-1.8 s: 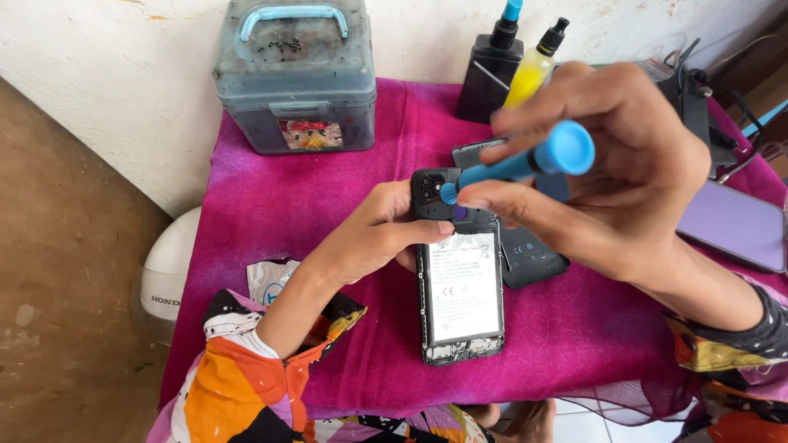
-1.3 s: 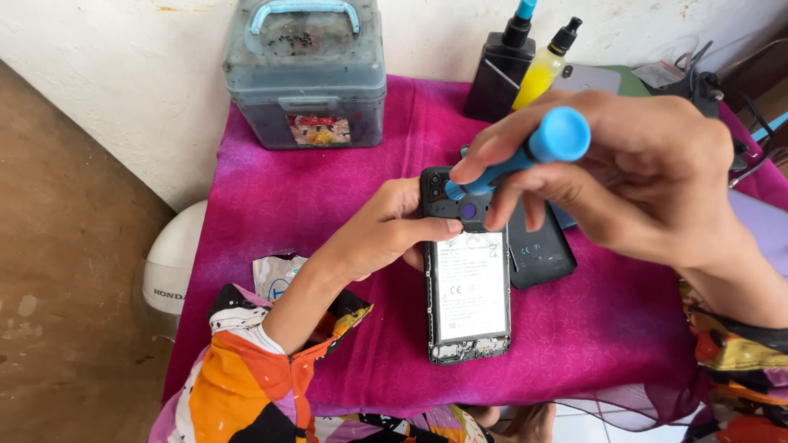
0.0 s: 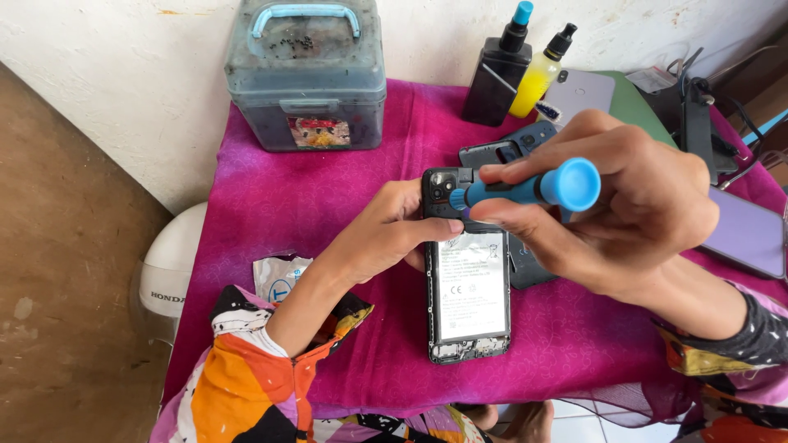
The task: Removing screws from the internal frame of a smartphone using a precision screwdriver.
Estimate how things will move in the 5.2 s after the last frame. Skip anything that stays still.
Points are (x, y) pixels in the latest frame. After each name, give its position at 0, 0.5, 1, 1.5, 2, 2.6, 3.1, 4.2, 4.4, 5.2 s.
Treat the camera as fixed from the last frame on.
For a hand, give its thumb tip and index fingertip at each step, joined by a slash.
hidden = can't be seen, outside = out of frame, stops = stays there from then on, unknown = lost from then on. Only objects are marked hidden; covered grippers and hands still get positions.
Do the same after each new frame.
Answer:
blue precision screwdriver: (517, 192) (527, 151) (514, 178) (515, 186) (526, 167) (514, 181) (510, 178) (513, 169) (511, 181) (507, 194)
right hand: (476, 207)/(534, 183) (514, 174)/(542, 30) (504, 199)/(505, 168) (490, 215)/(559, 177) (497, 176)/(527, 156) (507, 199)/(499, 178) (484, 193)/(506, 179) (518, 190)/(483, 149) (516, 201)/(500, 188) (471, 227)/(547, 193)

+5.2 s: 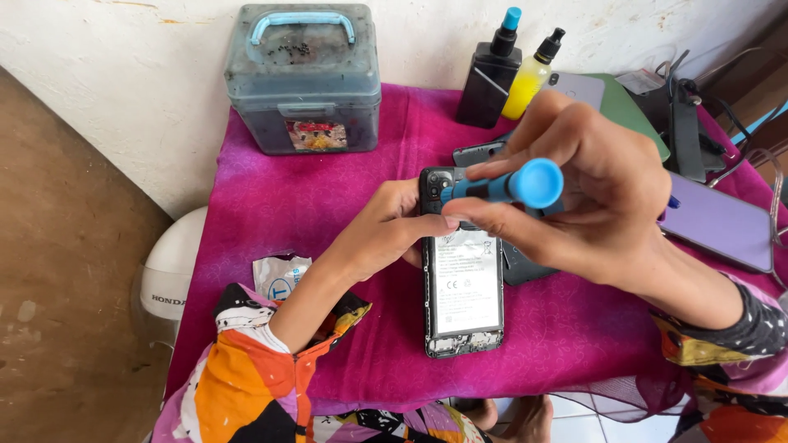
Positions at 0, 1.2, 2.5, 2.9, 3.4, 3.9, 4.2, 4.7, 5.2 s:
opened black smartphone: (462, 262) (464, 263) (522, 235) (451, 216) (436, 223) (451, 220) (453, 219) (445, 207) (441, 203)
blue precision screwdriver: (492, 188) (670, 93) (578, 160) (558, 163) (553, 177) (578, 209) (571, 219) (563, 212) (572, 191)
left hand: (457, 224)/(462, 216) (458, 225)/(463, 216) (512, 232)/(515, 214) (448, 188)/(449, 168) (436, 196)/(441, 183) (451, 204)/(452, 175) (452, 202)/(455, 170) (443, 193)/(442, 163) (436, 188)/(434, 162)
right hand: (459, 221)/(530, 187) outside/(677, 19) (530, 152)/(533, 167) (526, 156)/(509, 153) (531, 168)/(534, 147) (541, 193)/(544, 163) (534, 212)/(521, 173) (526, 203)/(521, 166) (541, 166)/(543, 155)

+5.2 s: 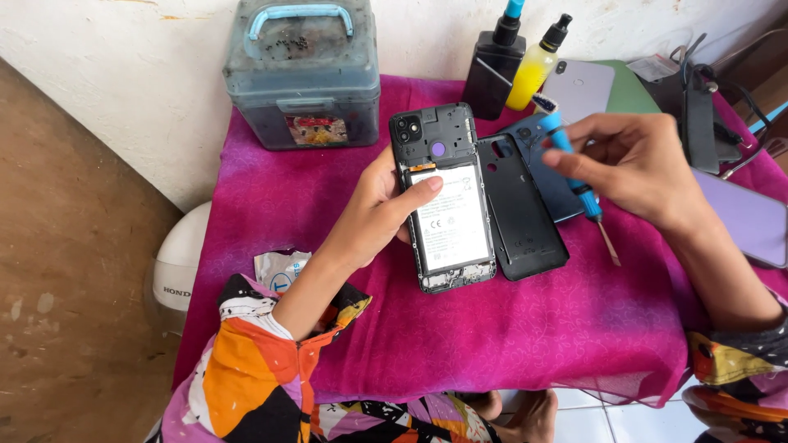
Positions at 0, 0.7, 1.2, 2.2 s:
blue precision screwdriver: (579, 185) (584, 168) (569, 177) (602, 145)
left hand: (438, 183)/(437, 156) (434, 179)/(433, 161) (436, 182)/(435, 163) (465, 208)/(452, 161)
right hand: (547, 159)/(549, 147) (603, 149)/(611, 144) (583, 162)/(592, 159) (639, 101)/(622, 104)

